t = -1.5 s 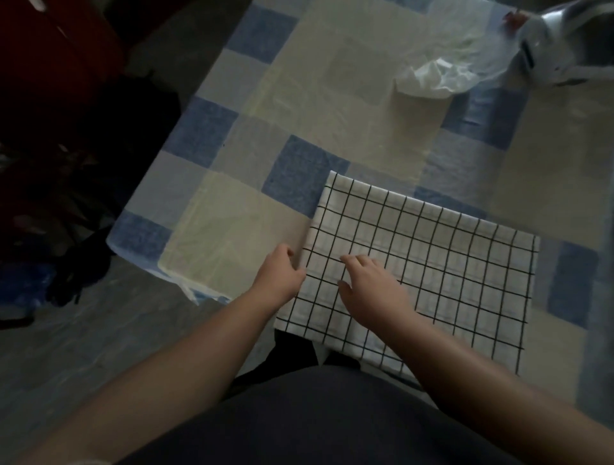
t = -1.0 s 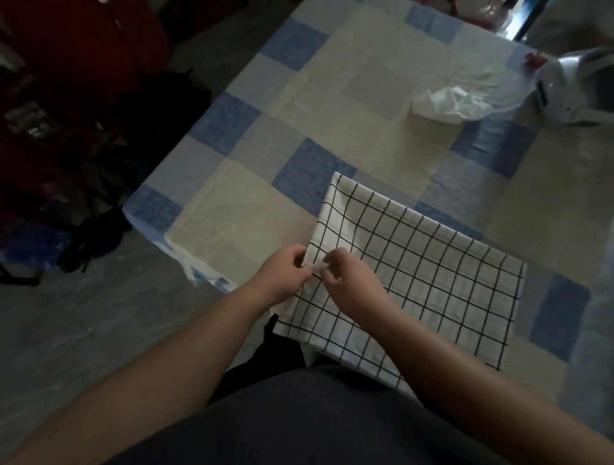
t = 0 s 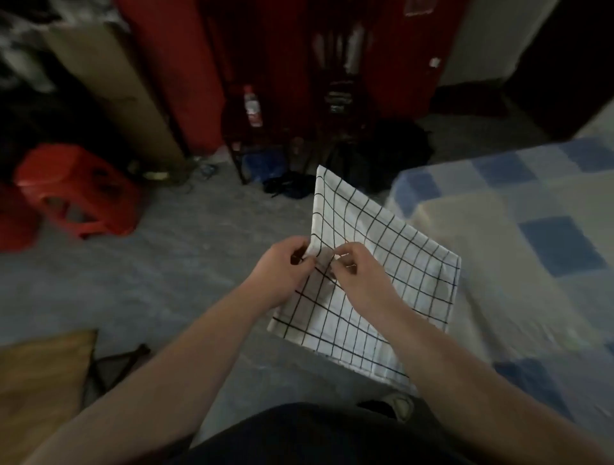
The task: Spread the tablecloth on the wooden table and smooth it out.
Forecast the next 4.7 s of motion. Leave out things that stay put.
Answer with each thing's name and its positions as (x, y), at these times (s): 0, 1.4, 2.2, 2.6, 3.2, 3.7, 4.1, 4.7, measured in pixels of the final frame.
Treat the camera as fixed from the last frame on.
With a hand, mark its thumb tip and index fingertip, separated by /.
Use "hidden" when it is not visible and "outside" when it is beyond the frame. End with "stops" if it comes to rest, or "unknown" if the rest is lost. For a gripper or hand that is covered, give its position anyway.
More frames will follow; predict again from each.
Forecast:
white tablecloth with black grid pattern: (374, 278) outside outside outside outside outside outside outside
left hand: (315, 258)/(318, 257) outside outside outside outside outside outside outside
right hand: (334, 257)/(332, 252) outside outside outside outside outside outside outside

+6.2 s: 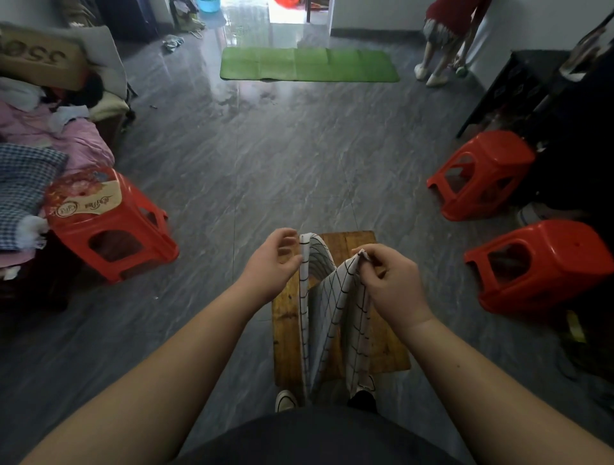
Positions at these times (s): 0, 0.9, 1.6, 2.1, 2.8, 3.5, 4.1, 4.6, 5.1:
white tablecloth with black grid pattern: (332, 307) (321, 285) (313, 232) (319, 216) (169, 247) (97, 373) (174, 415) (205, 379) (189, 357)
left hand: (303, 256)/(300, 234) (335, 218)/(344, 215) (293, 152)/(302, 153) (258, 124)/(269, 115) outside (8, 416)/(3, 410) (138, 364)/(123, 368) (182, 342)/(169, 335) (143, 357)/(133, 331)
right hand: (361, 258)/(351, 254) (341, 208)/(349, 207) (390, 213)/(387, 216) (399, 150)/(396, 149) (204, 146)/(203, 139) (126, 275)/(134, 267) (146, 334)/(136, 336) (179, 313)/(165, 316) (184, 305)/(175, 306)

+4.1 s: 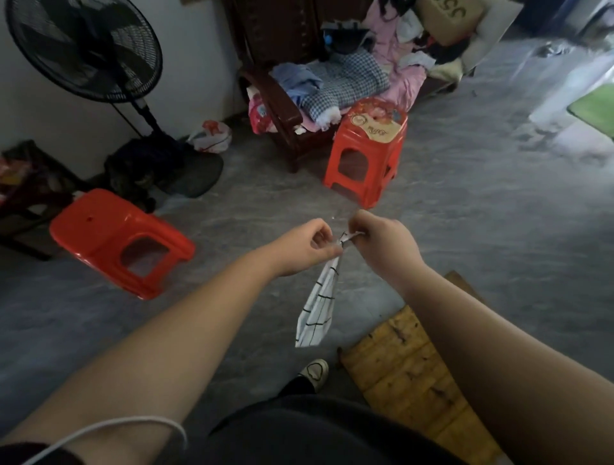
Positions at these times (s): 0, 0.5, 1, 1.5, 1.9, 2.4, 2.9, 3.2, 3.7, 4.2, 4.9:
white tablecloth with black grid pattern: (321, 297) (353, 303) (359, 280) (339, 277) (341, 273) (348, 248) (414, 219) (482, 200) outside outside (564, 429)
left hand: (342, 250)/(331, 242) (367, 267)/(365, 254) (342, 248)/(352, 229) (289, 231)/(306, 227) (254, 234)/(267, 230) (273, 223)/(267, 225) (372, 162)/(367, 168) (443, 134)/(434, 141) (600, 144)/(589, 147) outside (482, 323)/(481, 322)
right hand: (358, 239)/(354, 234) (384, 249)/(376, 242) (391, 249)/(388, 243) (394, 245)/(392, 245) (402, 237)/(389, 234) (450, 210)/(441, 209) (542, 185)/(532, 182) outside outside outside outside

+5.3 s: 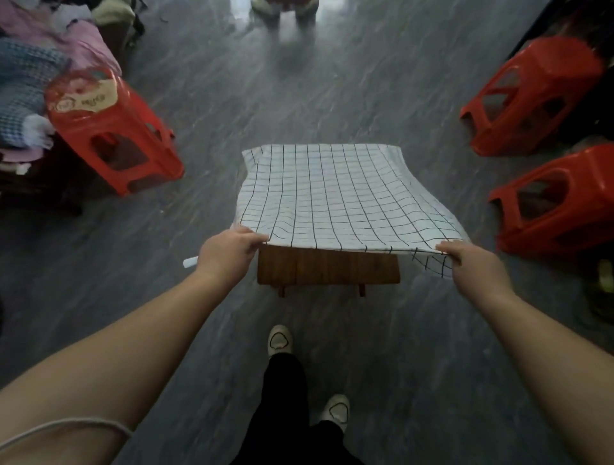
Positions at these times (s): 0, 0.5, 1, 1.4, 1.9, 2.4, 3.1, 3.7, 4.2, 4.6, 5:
white tablecloth with black grid pattern: (338, 197) (337, 225) (342, 190) (344, 160) (339, 87) (337, 28) (311, 62) (247, 78) (238, 121) (229, 119) (252, 87)
left hand: (259, 239)/(269, 235) (272, 302)/(279, 292) (265, 223)/(270, 217) (252, 117)/(260, 120) outside outside outside outside outside outside outside
right hand: (453, 256)/(434, 246) (435, 313)/(421, 298) (475, 246)/(459, 228) (483, 128)/(470, 119) outside outside outside (323, 63)/(314, 62) (240, 83)/(260, 61) (269, 84)/(263, 91) (332, 18)/(322, 20)

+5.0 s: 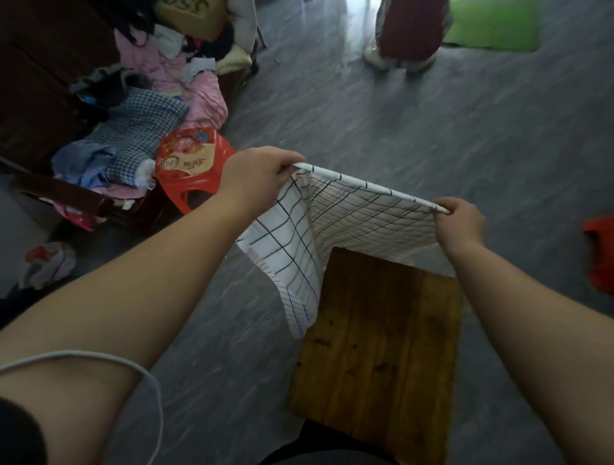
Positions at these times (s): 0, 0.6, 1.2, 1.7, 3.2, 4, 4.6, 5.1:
white tablecloth with black grid pattern: (331, 221) (415, 241) (422, 302) (381, 359) (376, 352) (376, 352) (376, 359) (378, 361)
left hand: (294, 162)/(301, 156) (355, 203)/(352, 203) (305, 316)/(332, 313) (279, 455)/(298, 443) outside/(310, 458) outside/(433, 455) outside/(438, 438) (429, 461)/(441, 438)
right hand: (438, 212)/(426, 206) (576, 269)/(554, 251) (560, 441)/(539, 405) outside outside outside outside/(444, 451) outside

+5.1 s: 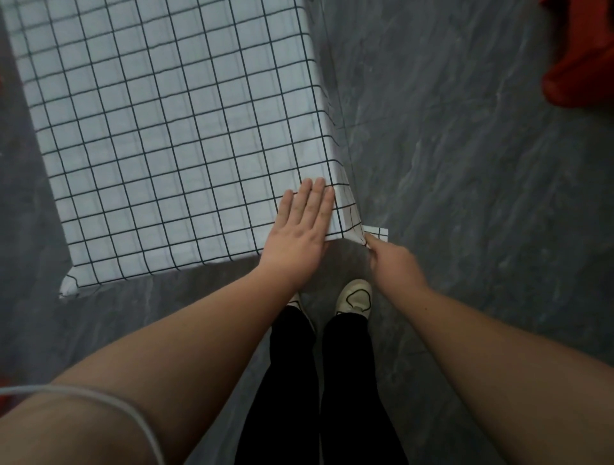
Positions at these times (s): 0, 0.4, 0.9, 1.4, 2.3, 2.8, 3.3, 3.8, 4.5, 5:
white tablecloth with black grid pattern: (187, 129) (186, 128) (182, 127) (165, 113) (87, 116) (141, 149) (142, 142) (144, 147) (139, 149) (133, 150)
left hand: (323, 229)/(325, 185) (332, 236)/(325, 186) (322, 241)/(325, 187) (315, 243)/(315, 181) (78, 303)/(36, 257) (110, 280)/(108, 249) (114, 286)/(108, 255) (114, 292)/(122, 263) (112, 300)/(120, 296) (96, 305)/(81, 266)
right hand: (375, 253)/(363, 235) (371, 252)/(387, 202) (342, 239)/(334, 220) (341, 245)/(352, 192) (97, 284)/(74, 235) (112, 276)/(80, 233) (119, 274)/(80, 233) (121, 273)/(75, 232) (125, 272)/(75, 233) (126, 272)/(81, 233)

